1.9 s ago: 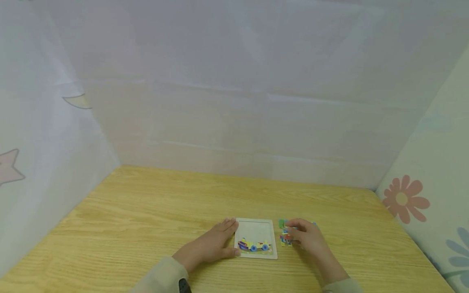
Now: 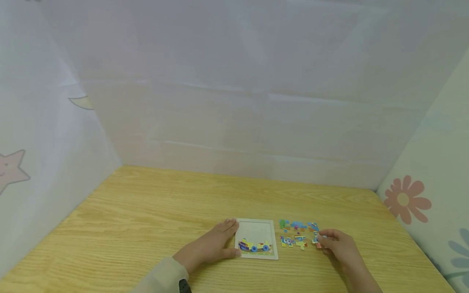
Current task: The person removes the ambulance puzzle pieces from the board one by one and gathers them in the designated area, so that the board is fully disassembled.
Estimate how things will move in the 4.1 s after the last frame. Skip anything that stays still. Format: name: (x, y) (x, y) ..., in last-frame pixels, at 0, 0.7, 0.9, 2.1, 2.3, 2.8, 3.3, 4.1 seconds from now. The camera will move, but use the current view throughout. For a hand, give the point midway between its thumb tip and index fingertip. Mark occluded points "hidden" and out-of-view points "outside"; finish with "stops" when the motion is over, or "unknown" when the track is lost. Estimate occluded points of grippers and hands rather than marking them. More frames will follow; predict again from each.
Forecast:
right hand: (312, 236) (310, 238) (311, 238) (311, 224) (308, 222) (296, 218) (274, 222) (244, 239)

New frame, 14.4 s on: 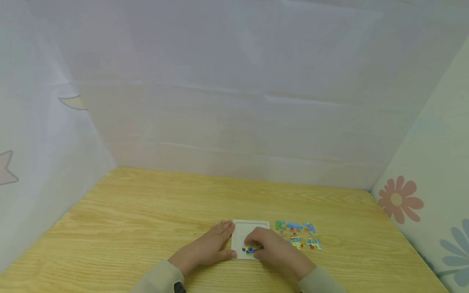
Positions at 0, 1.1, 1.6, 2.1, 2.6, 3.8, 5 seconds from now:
yellow puzzle piece with blue front wheel: (251, 250) (250, 249) (251, 249) (251, 247) (251, 248) (260, 242) (286, 254)
right hand: (243, 249) (244, 251) (245, 251) (245, 247) (243, 243) (251, 234) (277, 246)

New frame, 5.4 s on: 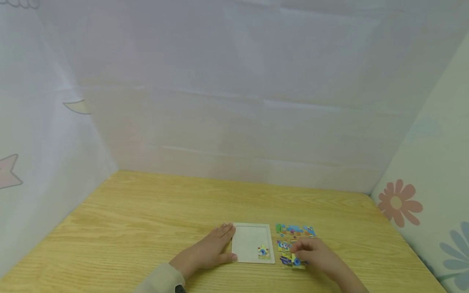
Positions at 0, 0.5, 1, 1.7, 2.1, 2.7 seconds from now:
right hand: (287, 252) (292, 255) (292, 254) (293, 254) (295, 245) unknown

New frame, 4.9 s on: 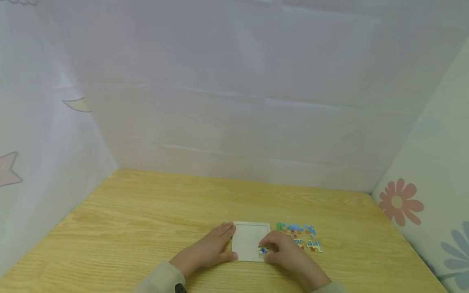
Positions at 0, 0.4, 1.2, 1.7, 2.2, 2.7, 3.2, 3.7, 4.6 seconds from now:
yellow corner puzzle piece with blue rear wheel: (263, 251) (263, 251) (264, 251) (263, 250) (264, 250) (265, 247) (271, 242) (282, 241) (304, 247)
right hand: (254, 252) (255, 253) (255, 253) (255, 253) (256, 252) (257, 242) (264, 235) (277, 236) (298, 242)

